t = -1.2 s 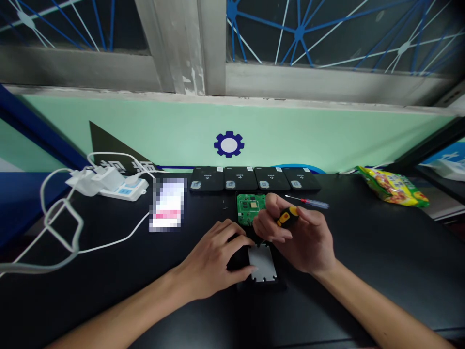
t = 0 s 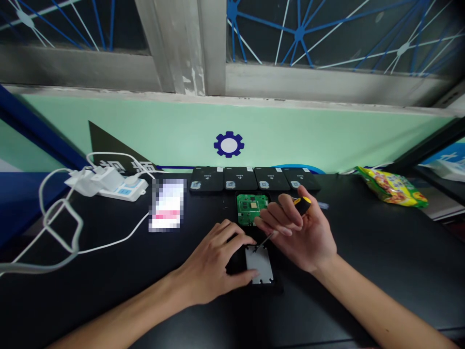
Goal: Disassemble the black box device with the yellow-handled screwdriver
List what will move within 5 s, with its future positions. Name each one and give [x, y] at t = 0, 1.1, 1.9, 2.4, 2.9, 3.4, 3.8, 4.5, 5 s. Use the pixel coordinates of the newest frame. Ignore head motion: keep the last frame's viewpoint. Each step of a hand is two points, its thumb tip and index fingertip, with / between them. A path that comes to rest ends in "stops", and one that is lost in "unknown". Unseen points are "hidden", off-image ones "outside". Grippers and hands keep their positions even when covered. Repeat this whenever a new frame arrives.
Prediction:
yellow and black screwdriver: [292, 211] [293, 210] [293, 210] [292, 209] [295, 207] [297, 223] [278, 195] [270, 209] [270, 209]
notched silver metal plate: [259, 265] [259, 265] [259, 265] [259, 265] [259, 265] [256, 266] [255, 263] [243, 230] [244, 219]
left hand: [256, 275]/[256, 249] [212, 216]/[224, 208] [212, 217]/[225, 211] [216, 212]/[224, 214] [260, 280]/[265, 250] [255, 286]/[265, 248] [253, 278]/[264, 242] [239, 245]/[235, 216] [238, 229]/[238, 210]
right hand: [301, 181]/[303, 225] [299, 182]/[302, 221] [299, 182]/[303, 223] [297, 183]/[301, 222] [305, 182]/[302, 215] [293, 186]/[292, 215] [286, 193]/[269, 185] [251, 212]/[245, 212] [252, 207]/[253, 218]

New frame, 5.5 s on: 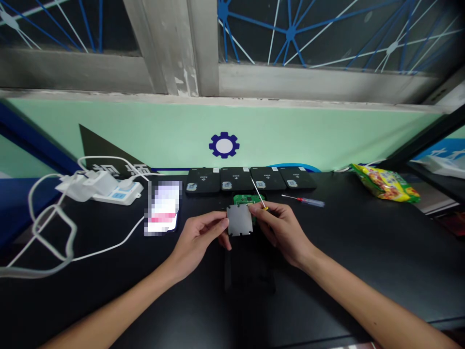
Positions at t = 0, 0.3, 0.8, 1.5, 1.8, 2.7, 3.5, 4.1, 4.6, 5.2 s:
yellow and black screwdriver: [265, 208] [266, 208] [267, 208] [267, 208] [266, 208] [260, 213] stops
notched silver metal plate: [240, 220] [241, 221] [241, 221] [241, 222] [241, 223] [232, 231] [229, 235] [229, 234] [233, 232] [234, 233]
left hand: [231, 220]/[238, 222] [233, 223]/[240, 227] [232, 222]/[240, 223] [232, 222]/[240, 220] [237, 230]/[241, 223] [244, 251]/[236, 211] [240, 249]/[243, 215] [241, 248]/[244, 215] [241, 246]/[241, 212] [244, 250]/[243, 214]
right hand: [250, 205]/[250, 219] [251, 205]/[251, 218] [251, 206]/[251, 219] [251, 206]/[251, 219] [251, 206]/[251, 219] [244, 213]/[240, 220] [240, 223]/[234, 228] [239, 224]/[236, 227] [241, 217]/[240, 223] [241, 219]/[240, 228]

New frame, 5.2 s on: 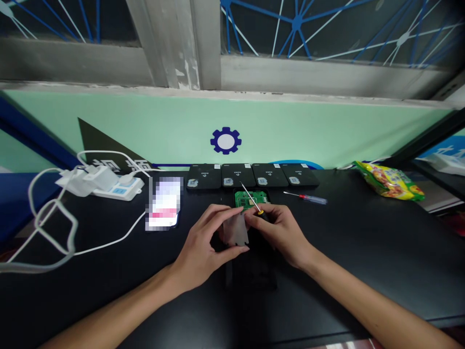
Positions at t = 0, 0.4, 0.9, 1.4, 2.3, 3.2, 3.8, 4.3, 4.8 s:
yellow and black screwdriver: [260, 212] [258, 214] [255, 216] [253, 218] [253, 219] [255, 218] [264, 208] [262, 212] [254, 227]
notched silver metal plate: [235, 230] [235, 230] [234, 228] [235, 228] [236, 229] [239, 226] [248, 224] [248, 228] [252, 247]
open black device case: [251, 266] [251, 266] [251, 266] [251, 266] [251, 266] [251, 266] [249, 262] [246, 256] [245, 252]
left hand: [245, 246]/[245, 211] [246, 247]/[242, 210] [246, 247]/[241, 210] [248, 248]/[243, 210] [247, 247]/[243, 210] [246, 245]/[240, 205] [251, 274]/[247, 230] [249, 275]/[244, 235] [248, 276]/[243, 235]
right hand: [243, 216]/[242, 224] [240, 221]/[240, 223] [237, 233]/[239, 222] [239, 226]/[240, 222] [239, 227]/[239, 221] [242, 230]/[241, 216] [247, 243]/[241, 213] [249, 249]/[240, 219] [256, 267]/[246, 240]

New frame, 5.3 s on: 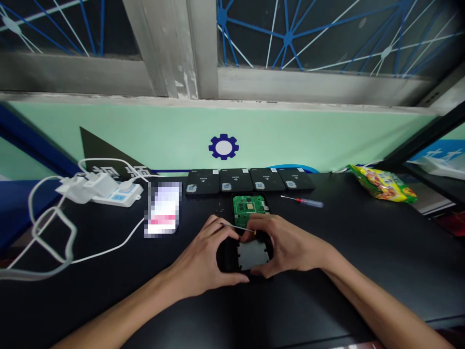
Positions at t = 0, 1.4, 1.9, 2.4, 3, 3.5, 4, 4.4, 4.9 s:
yellow and black screwdriver: [253, 232] [253, 229] [251, 231] [251, 232] [251, 231] [251, 231] [262, 210] [263, 212] [261, 215]
left hand: [246, 280]/[241, 244] [236, 264]/[243, 233] [240, 271]/[245, 239] [240, 273]/[245, 240] [246, 278]/[245, 239] [248, 278]/[246, 237] [211, 214]/[216, 208] [217, 217]/[225, 212] [213, 216]/[222, 217]
right hand: [256, 275]/[247, 246] [254, 269]/[247, 244] [252, 273]/[246, 245] [250, 275]/[245, 244] [250, 272]/[244, 241] [247, 271]/[245, 242] [252, 215]/[256, 225] [252, 216]/[254, 226] [250, 220]/[252, 229]

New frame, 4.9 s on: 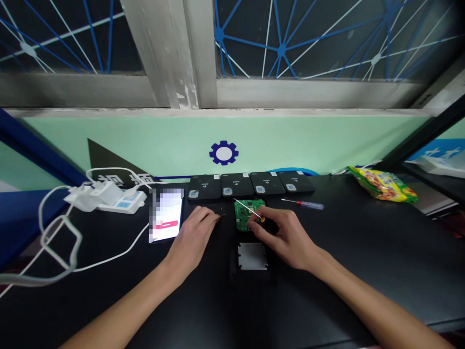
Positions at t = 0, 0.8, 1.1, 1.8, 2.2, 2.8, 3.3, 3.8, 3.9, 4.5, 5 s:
yellow and black screwdriver: [262, 218] [257, 221] [261, 217] [259, 226] [260, 226] [260, 226] [259, 227] [259, 227] [259, 227] [260, 210] [274, 201]
tiny dark screw: hidden [230, 221] [226, 218] [223, 218] [223, 218] [223, 218] [224, 219] [226, 220] [227, 220] [224, 197] [241, 224]
left hand: [216, 220]/[224, 221] [227, 222]/[229, 222] [226, 218]/[226, 218] [221, 216]/[222, 214] [223, 217]/[222, 216] [222, 218]/[222, 215] [224, 221]/[224, 218] [224, 221]/[225, 220] [224, 222]/[226, 221] [226, 222]/[226, 223] [231, 226]/[231, 228]
right hand: [251, 224]/[254, 233] [252, 223]/[251, 232] [260, 219]/[260, 223] [259, 230]/[259, 233] [259, 230]/[260, 233] [259, 230]/[259, 232] [260, 230]/[259, 232] [260, 230]/[258, 232] [260, 230]/[258, 232] [268, 216]/[263, 212] [281, 198]/[282, 189]

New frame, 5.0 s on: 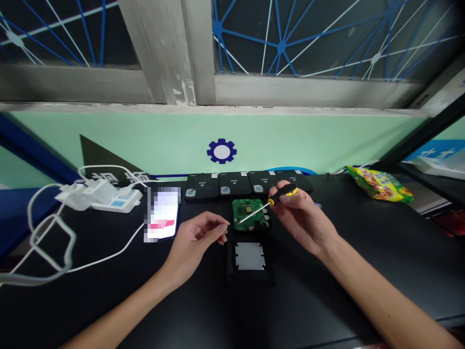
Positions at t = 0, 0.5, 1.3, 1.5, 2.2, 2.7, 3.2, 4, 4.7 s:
yellow and black screwdriver: [272, 201] [291, 206] [279, 211] [279, 212] [281, 211] [283, 219] [288, 218] [284, 226] [276, 228]
tiny dark screw: [238, 224] [263, 246] [262, 246] [261, 246] [262, 246] [262, 246] [262, 246] [262, 246] hidden
left hand: [228, 226]/[228, 228] [231, 230]/[232, 233] [237, 241]/[238, 244] [238, 243]/[239, 246] stops
right hand: [279, 198]/[281, 189] [285, 192]/[284, 201] [267, 209]/[269, 214] [267, 210]/[270, 215] [269, 208]/[271, 214] [283, 207]/[269, 228] [284, 207]/[287, 223] [281, 219]/[286, 214] [282, 229]/[271, 245]

